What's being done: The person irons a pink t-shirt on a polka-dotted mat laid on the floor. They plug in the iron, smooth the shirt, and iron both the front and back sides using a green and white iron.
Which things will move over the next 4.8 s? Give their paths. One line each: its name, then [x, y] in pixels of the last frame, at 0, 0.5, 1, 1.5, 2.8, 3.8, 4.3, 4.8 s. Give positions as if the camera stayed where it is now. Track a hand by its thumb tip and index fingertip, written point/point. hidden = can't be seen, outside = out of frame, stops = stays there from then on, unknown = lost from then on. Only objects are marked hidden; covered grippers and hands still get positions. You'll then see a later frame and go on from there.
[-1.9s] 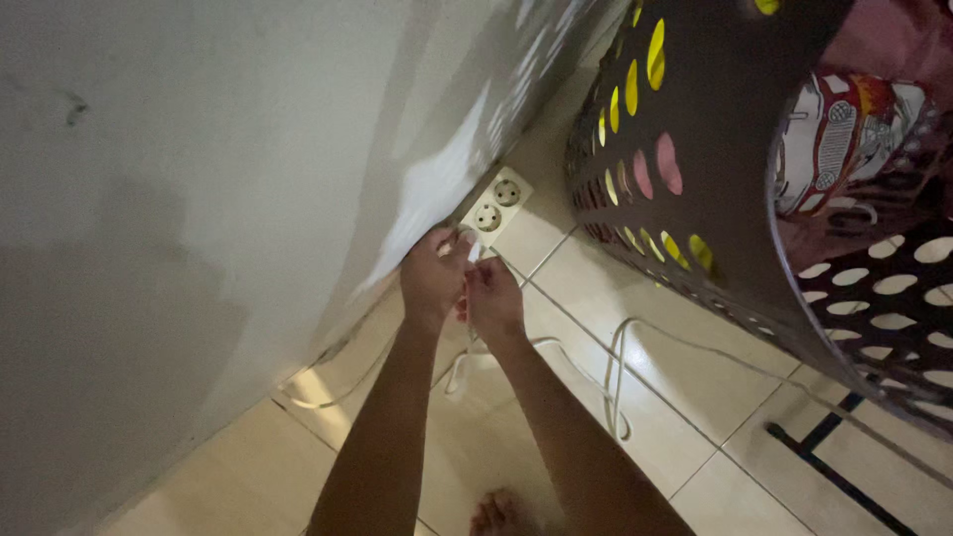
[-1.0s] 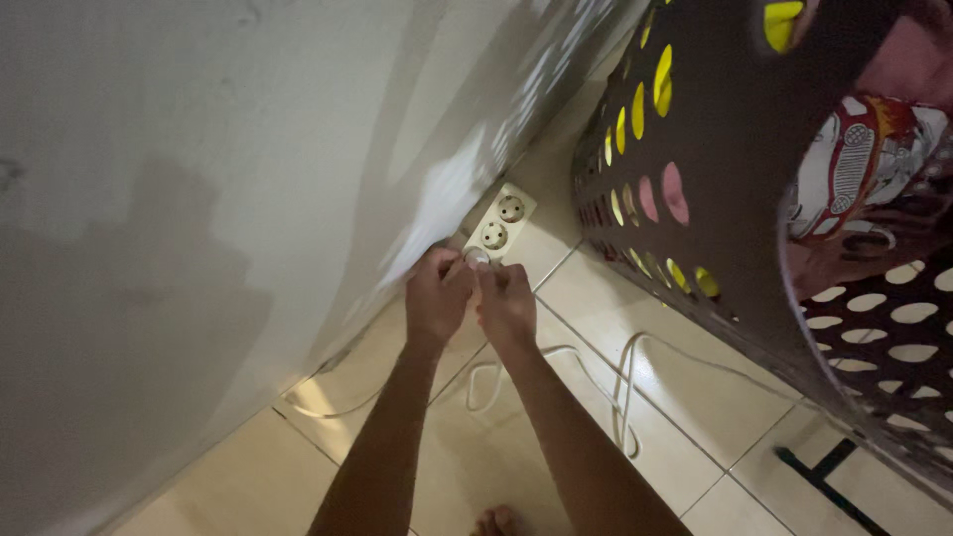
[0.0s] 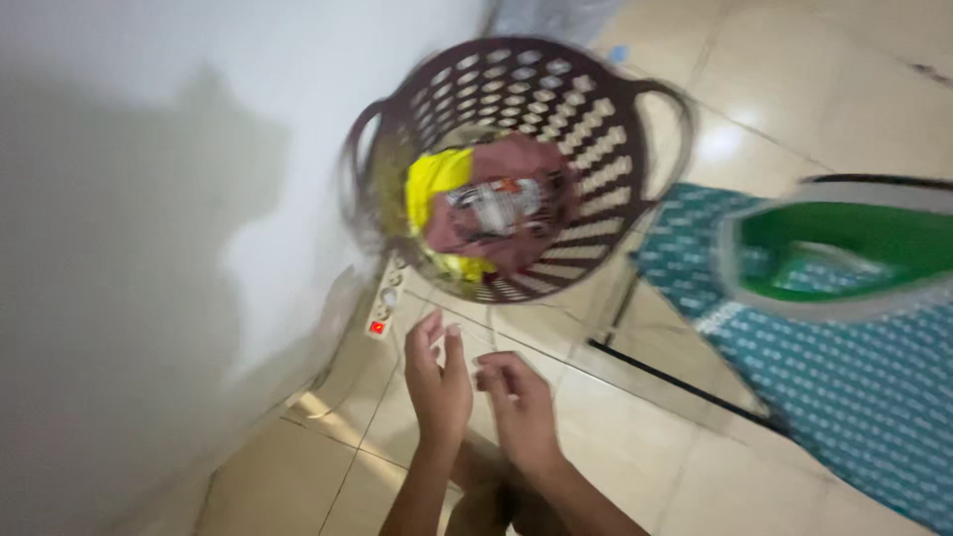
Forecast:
green and white iron: [841, 250] [860, 266] [870, 265] [851, 272] [812, 302] [820, 263] stops
pink monster truck t-shirt: [502, 204] [502, 204] [502, 204] [502, 204] [502, 204] [502, 204] [564, 186] [787, 523]
left hand: [452, 333]/[440, 316] [770, 362]/[766, 339] [835, 308]/[891, 260] [846, 292]/[858, 270] [774, 341]/[762, 310] [517, 299]/[514, 275] [494, 296]/[499, 244] [587, 424]/[570, 402]
right hand: [489, 369]/[484, 365] [830, 319]/[838, 312] outside/[910, 288] [952, 279]/[883, 299] [748, 350]/[750, 336] [545, 294]/[544, 288] [497, 284]/[495, 249] [677, 475]/[678, 452]

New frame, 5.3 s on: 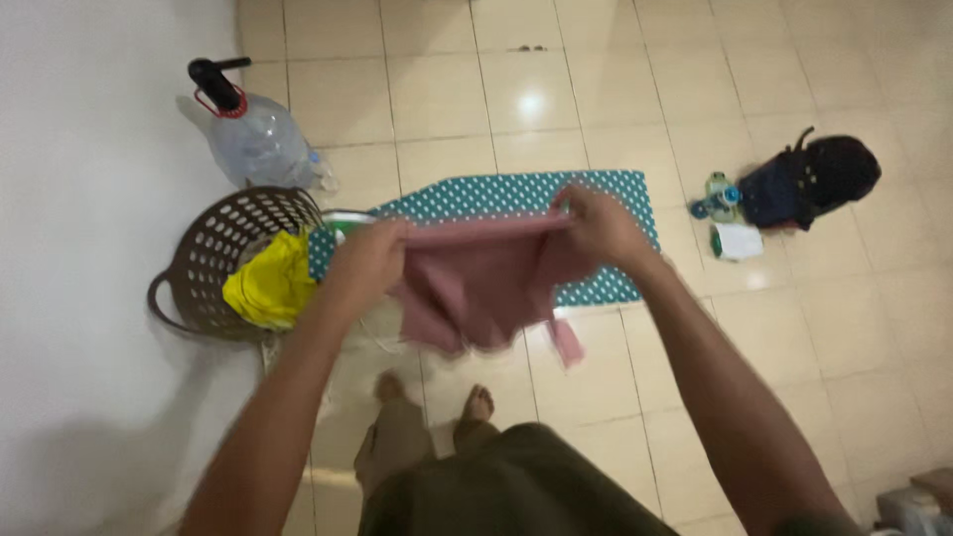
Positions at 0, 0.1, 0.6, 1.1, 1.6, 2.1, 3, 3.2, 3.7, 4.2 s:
green and white iron: [345, 226] [345, 226] [345, 226] [345, 226] [345, 226] [345, 226] [345, 226] [345, 226] [351, 235] [456, 260]
pink monster truck t-shirt: [479, 278] [516, 217] [503, 238] [498, 246] [505, 250] [498, 241] [493, 234] [487, 239] stops
left hand: [400, 241]/[412, 232] [422, 187]/[437, 168] [468, 338]/[474, 323] [487, 312]/[483, 287] [449, 207]/[453, 201] [452, 198]/[445, 176] [469, 281]/[447, 250] [439, 313]/[428, 288] [301, 317]/[296, 313] [426, 245]/[390, 241]
right hand: [565, 218]/[556, 207] [613, 177]/[601, 158] [582, 315]/[577, 304] [584, 236]/[583, 240] [568, 206]/[585, 208] [586, 198]/[599, 200] [534, 243]/[543, 210] [502, 254]/[516, 223] [335, 284]/[342, 270] [462, 300]/[456, 293]

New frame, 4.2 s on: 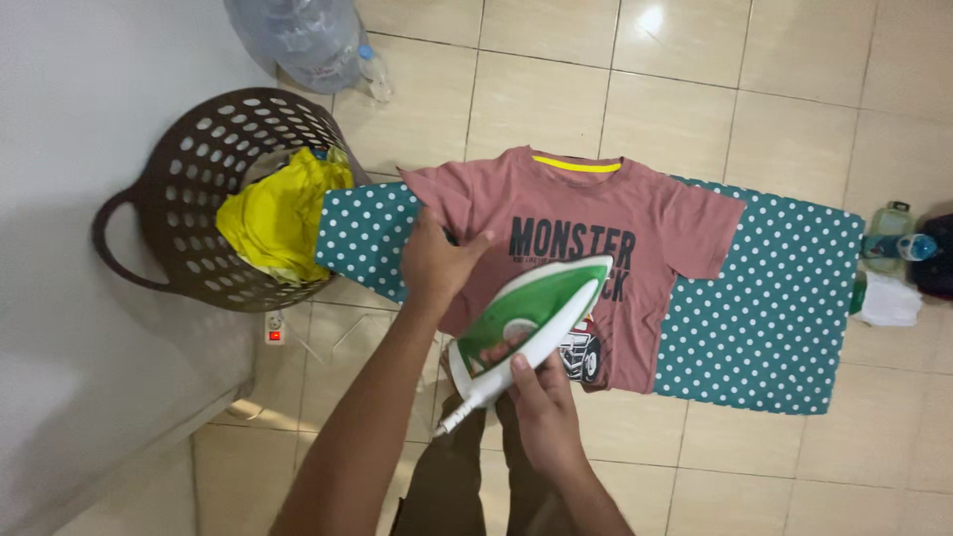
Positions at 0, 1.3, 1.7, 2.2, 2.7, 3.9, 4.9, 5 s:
green and white iron: [529, 320] [775, 336] [812, 356] [812, 346] [793, 309] [712, 253] [720, 243] [716, 242]
left hand: [483, 237]/[436, 221] [551, 312]/[550, 288] [664, 366]/[662, 359] [653, 330]/[656, 317] [675, 253]/[679, 196] [638, 221]/[638, 173] stops
right hand: [519, 358]/[512, 338] [784, 350]/[764, 341] [811, 368]/[788, 359] [804, 356]/[782, 349] [779, 321]/[759, 314] [698, 254]/[697, 263] [714, 233]/[712, 246] [709, 232]/[710, 242]

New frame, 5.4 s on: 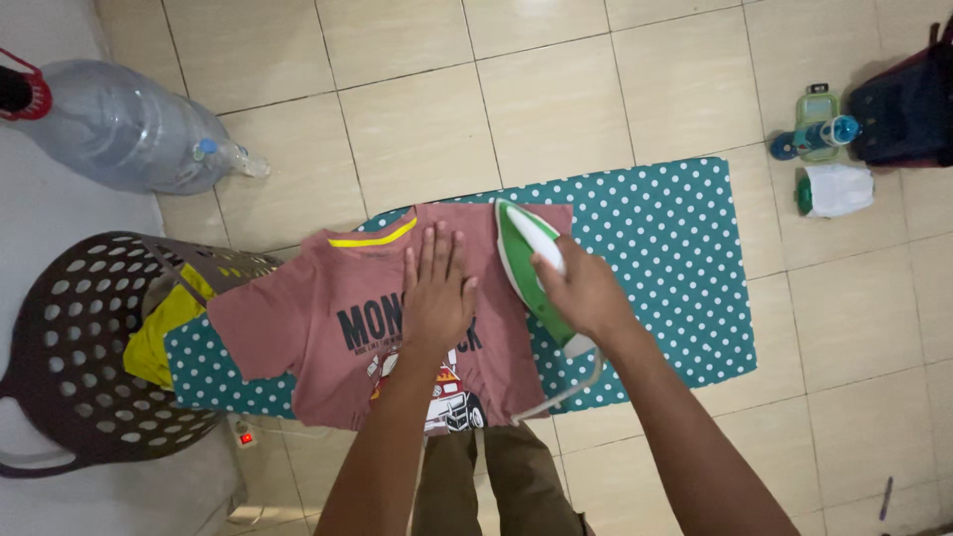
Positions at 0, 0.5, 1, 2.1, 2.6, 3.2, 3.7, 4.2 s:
green and white iron: [538, 271] [554, 267] [550, 300] [479, 331] [475, 324] [473, 247] [446, 342] [451, 339]
left hand: [474, 277]/[457, 230] [459, 298]/[441, 250] [424, 304]/[399, 259] [399, 325]/[376, 280] [400, 323]/[374, 279] [396, 325]/[372, 281] [373, 323]/[360, 280] [309, 319]/[257, 296]
right hand: [538, 258]/[553, 259] [557, 241]/[574, 255] [544, 293]/[565, 294] [471, 320]/[498, 316] [466, 312]/[491, 312] [461, 222]/[490, 219] [441, 331]/[467, 319] [438, 333]/[464, 326]

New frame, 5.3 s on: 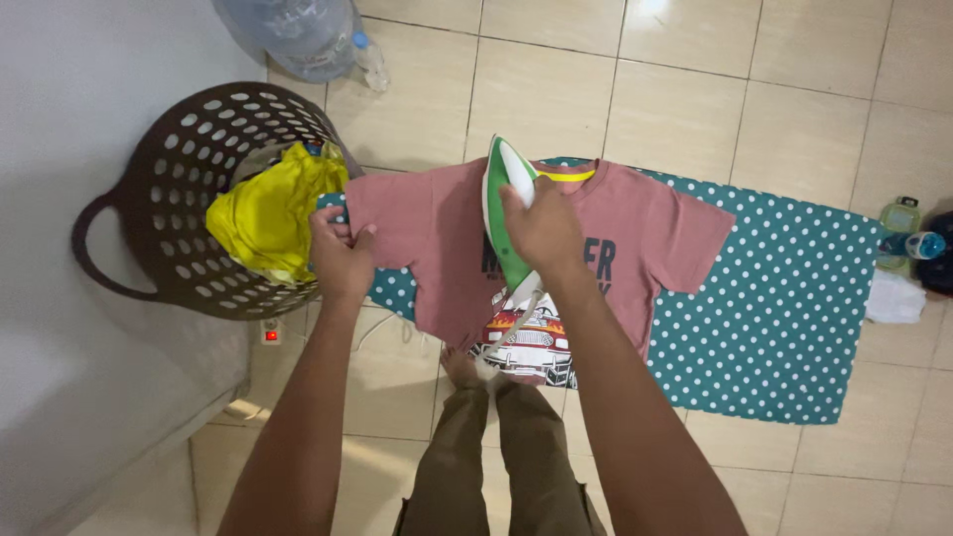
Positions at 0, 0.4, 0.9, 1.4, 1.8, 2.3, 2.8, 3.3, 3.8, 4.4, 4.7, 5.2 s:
green and white iron: [514, 213] [497, 295] [634, 337] [779, 280] [842, 317] [868, 387] [723, 321] [567, 317] [515, 307] [453, 255] [449, 223] [446, 239]
pink monster truck t-shirt: [539, 272] [542, 270] [531, 263] [549, 270] [547, 263] [593, 280] stops
left hand: [370, 231]/[340, 211] [369, 229]/[341, 210] [367, 232]/[338, 215] [444, 282]/[401, 277] [674, 297]/[683, 272] [734, 327]/[740, 307] [475, 328]/[462, 326] [445, 259]/[415, 247] [442, 248]/[422, 240] [403, 242]/[396, 244] [408, 250]/[405, 244] [405, 251]/[405, 248]
right hand: [500, 194]/[527, 196] [483, 305]/[508, 296] [641, 324]/[654, 335] [766, 288]/[775, 294] [823, 321]/[837, 323] [839, 391]/[860, 393] [742, 327]/[726, 338] [567, 311]/[571, 327] [518, 296]/[521, 317] [440, 235]/[455, 244] [435, 184]/[463, 190] [427, 217]/[453, 209]

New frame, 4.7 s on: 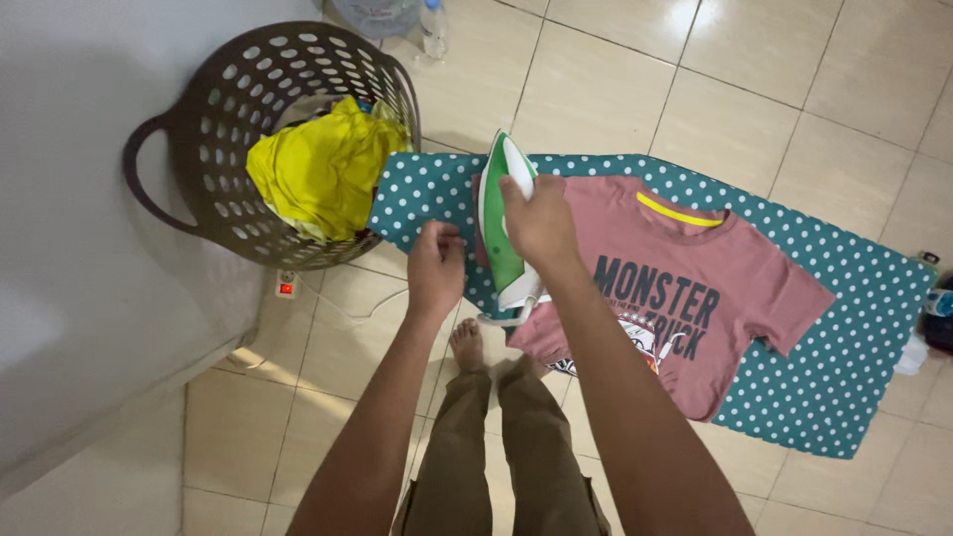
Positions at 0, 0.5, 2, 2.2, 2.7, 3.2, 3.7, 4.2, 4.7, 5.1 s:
green and white iron: [509, 216] [504, 232] [521, 225] [579, 259] [583, 254] [580, 239] [572, 285] [577, 246] [543, 227] [497, 242]
left hand: [456, 236]/[454, 229] [451, 236]/[450, 233] [472, 243]/[446, 237] [471, 246]/[447, 240] [511, 254]/[501, 203] [510, 260]/[497, 208] [513, 259]/[499, 208] [480, 260]/[464, 211] [472, 263]/[465, 217] [437, 236]/[432, 201]
right hand: [504, 173]/[527, 183] [492, 207]/[514, 201] [512, 194]/[536, 194] [595, 238]/[591, 247] [589, 231]/[610, 230] [582, 213]/[610, 202] [568, 268]/[591, 270] [578, 220]/[617, 185] [537, 200]/[566, 197] [483, 227]/[514, 222]

